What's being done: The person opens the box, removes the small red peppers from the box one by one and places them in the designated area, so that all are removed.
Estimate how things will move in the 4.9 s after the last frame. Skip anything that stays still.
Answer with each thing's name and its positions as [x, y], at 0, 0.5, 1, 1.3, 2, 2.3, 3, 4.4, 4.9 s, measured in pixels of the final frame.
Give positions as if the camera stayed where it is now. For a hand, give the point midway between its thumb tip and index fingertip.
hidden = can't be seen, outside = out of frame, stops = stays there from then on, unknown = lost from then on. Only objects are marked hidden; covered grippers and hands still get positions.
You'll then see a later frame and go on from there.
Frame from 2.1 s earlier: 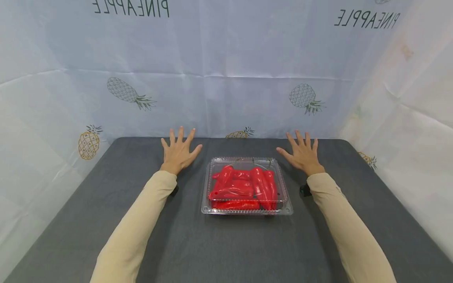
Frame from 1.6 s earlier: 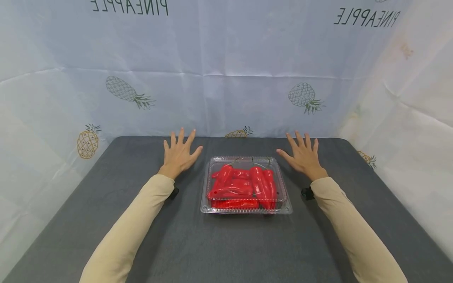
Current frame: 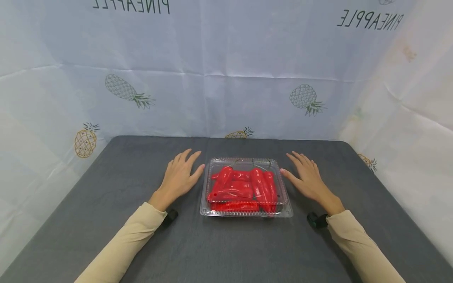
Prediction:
left hand: [201, 160] [205, 172] [205, 178] [205, 180] [203, 192] [202, 198] [199, 212] [200, 219] [200, 219]
right hand: [287, 163] [287, 170] [285, 176] [286, 180] [288, 186] [288, 185] [283, 183] [285, 183] [289, 196]

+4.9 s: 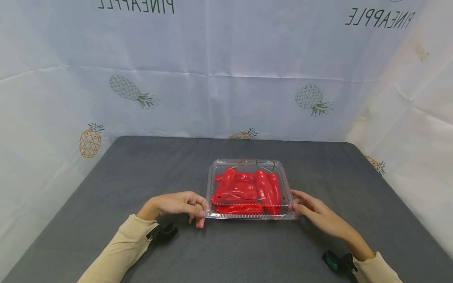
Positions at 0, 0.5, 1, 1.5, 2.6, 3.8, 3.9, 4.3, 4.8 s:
right hand: [294, 198] [293, 217] stops

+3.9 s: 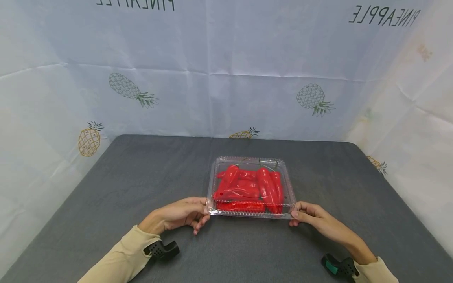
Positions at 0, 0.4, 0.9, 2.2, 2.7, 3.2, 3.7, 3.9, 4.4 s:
left hand: [207, 216] [208, 215] [206, 213] [210, 206] stops

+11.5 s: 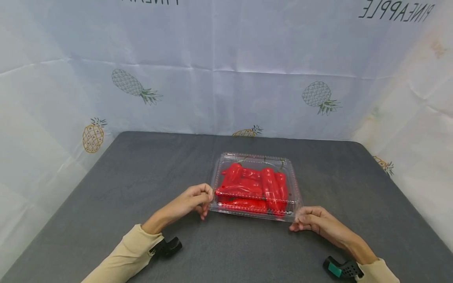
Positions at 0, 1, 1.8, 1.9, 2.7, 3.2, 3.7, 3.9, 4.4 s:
left hand: [209, 203] [211, 210] [212, 183] [212, 183] [214, 181] [215, 165] [218, 154] [217, 150] [217, 147]
right hand: [300, 223] [304, 216] [300, 199] [299, 199] [292, 204] stops

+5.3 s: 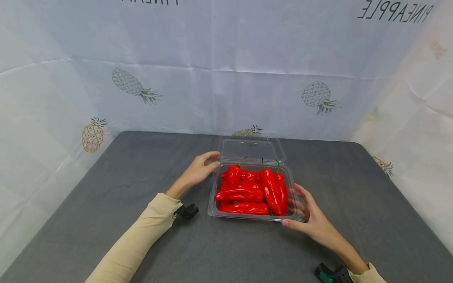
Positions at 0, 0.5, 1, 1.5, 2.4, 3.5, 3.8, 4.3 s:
small red pepper: [240, 196] [240, 196] [240, 196] [241, 195] [240, 193] [229, 186] [223, 177] [214, 175]
left hand: [219, 158] [222, 160] [241, 179] [246, 191] [243, 194] [230, 188] [224, 179] [215, 176]

